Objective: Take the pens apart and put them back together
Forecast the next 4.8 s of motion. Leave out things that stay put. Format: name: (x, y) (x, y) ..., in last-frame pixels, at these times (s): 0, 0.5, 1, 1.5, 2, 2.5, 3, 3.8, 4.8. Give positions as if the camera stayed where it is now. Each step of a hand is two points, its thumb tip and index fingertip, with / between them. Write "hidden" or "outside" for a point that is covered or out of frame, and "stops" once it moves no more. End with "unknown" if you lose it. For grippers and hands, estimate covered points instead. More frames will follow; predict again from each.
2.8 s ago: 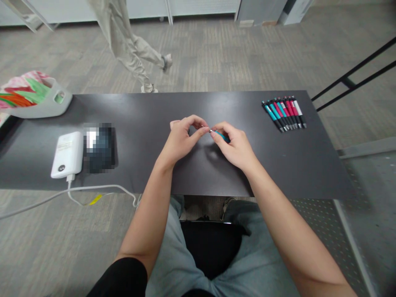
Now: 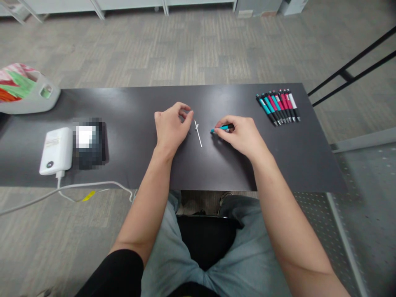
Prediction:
teal pen barrel: (223, 129) (226, 120) (226, 119) (223, 121) (223, 122) (219, 125) (223, 125) (214, 120) (227, 114)
left hand: (191, 114)/(191, 112) (174, 117)/(174, 115) (178, 119)/(181, 121) (178, 120)/(178, 122) (186, 116)/(189, 112) (208, 128)/(206, 131) (207, 129)/(206, 127) (214, 110)/(203, 112) (203, 131)/(195, 132)
right hand: (215, 131)/(215, 131) (224, 126)/(229, 125) (222, 125)/(224, 112) (220, 128)/(220, 118) (220, 129)/(218, 115) (217, 130)/(213, 122) (220, 128)/(226, 130) (210, 125)/(212, 125) (217, 115)/(221, 114)

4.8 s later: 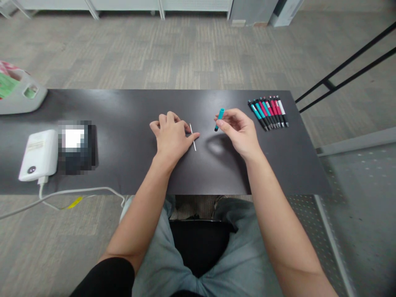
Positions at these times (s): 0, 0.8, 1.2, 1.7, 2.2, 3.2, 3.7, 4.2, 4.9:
teal pen barrel: (220, 119) (227, 118) (200, 137) (201, 138) (202, 135) (205, 132) (202, 135) stops
white ink refill: (193, 137) (199, 132) (179, 104) (185, 107) (195, 121) (199, 116) (191, 125) (191, 126) (193, 122)
small pen spring: (183, 135) (183, 135) (183, 135) (183, 135) hidden hidden (178, 115) (184, 120) (190, 118)
left hand: (197, 135)/(189, 136) (201, 131)/(196, 133) (186, 96)/(174, 109) (191, 99)/(179, 111) (197, 114)/(191, 114) (196, 133)/(182, 135) (179, 109)/(169, 109) (191, 119)/(178, 115) (174, 132)/(172, 132)
right hand: (210, 120)/(215, 119) (221, 117)/(224, 117) (190, 144)/(197, 140) (191, 143)/(197, 139) (192, 141)/(200, 137) (195, 137)/(201, 133) (196, 141)/(200, 140) (196, 141)/(199, 140) (197, 138)/(200, 138)

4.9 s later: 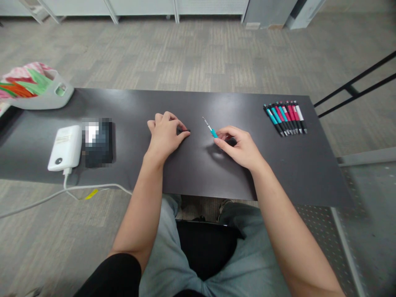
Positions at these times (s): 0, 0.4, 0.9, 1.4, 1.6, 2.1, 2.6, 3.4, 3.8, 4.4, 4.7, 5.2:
black pen grip: (185, 130) (188, 117) (193, 118) (197, 122) (203, 125) (206, 128) stops
small pen spring: (205, 120) (202, 124) (199, 126) hidden hidden hidden hidden hidden hidden hidden hidden hidden
left hand: (186, 133)/(184, 133) (190, 107)/(188, 105) (194, 106)/(189, 104) (201, 114)/(194, 111) (207, 124)/(196, 120) (212, 130)/(197, 126) (213, 129)/(198, 125) (213, 128)/(199, 125) (214, 128)/(199, 124) (215, 128)/(203, 124) (214, 129)/(205, 126) (217, 134)/(206, 126)
right hand: (211, 140)/(214, 140) (208, 144)/(213, 143) (208, 145)/(211, 145) (209, 143)/(212, 143) (209, 141)/(212, 139) (214, 133)/(217, 135) (216, 130)/(214, 139) (213, 133)/(214, 137) stops

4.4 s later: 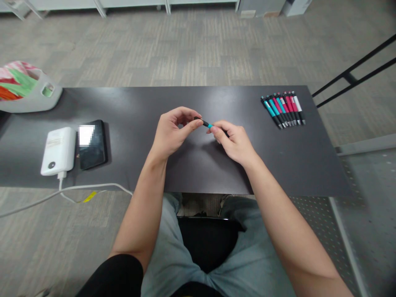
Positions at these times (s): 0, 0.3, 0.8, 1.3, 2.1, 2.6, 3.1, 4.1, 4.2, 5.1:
left hand: (211, 123)/(199, 120) (211, 124)/(201, 122) (213, 129)/(202, 121) (182, 128)/(178, 127) (202, 119)/(191, 118) (201, 121)/(191, 119) (202, 124)/(192, 121) (199, 116)/(192, 131) (198, 117)/(191, 131) (198, 117)/(193, 128)

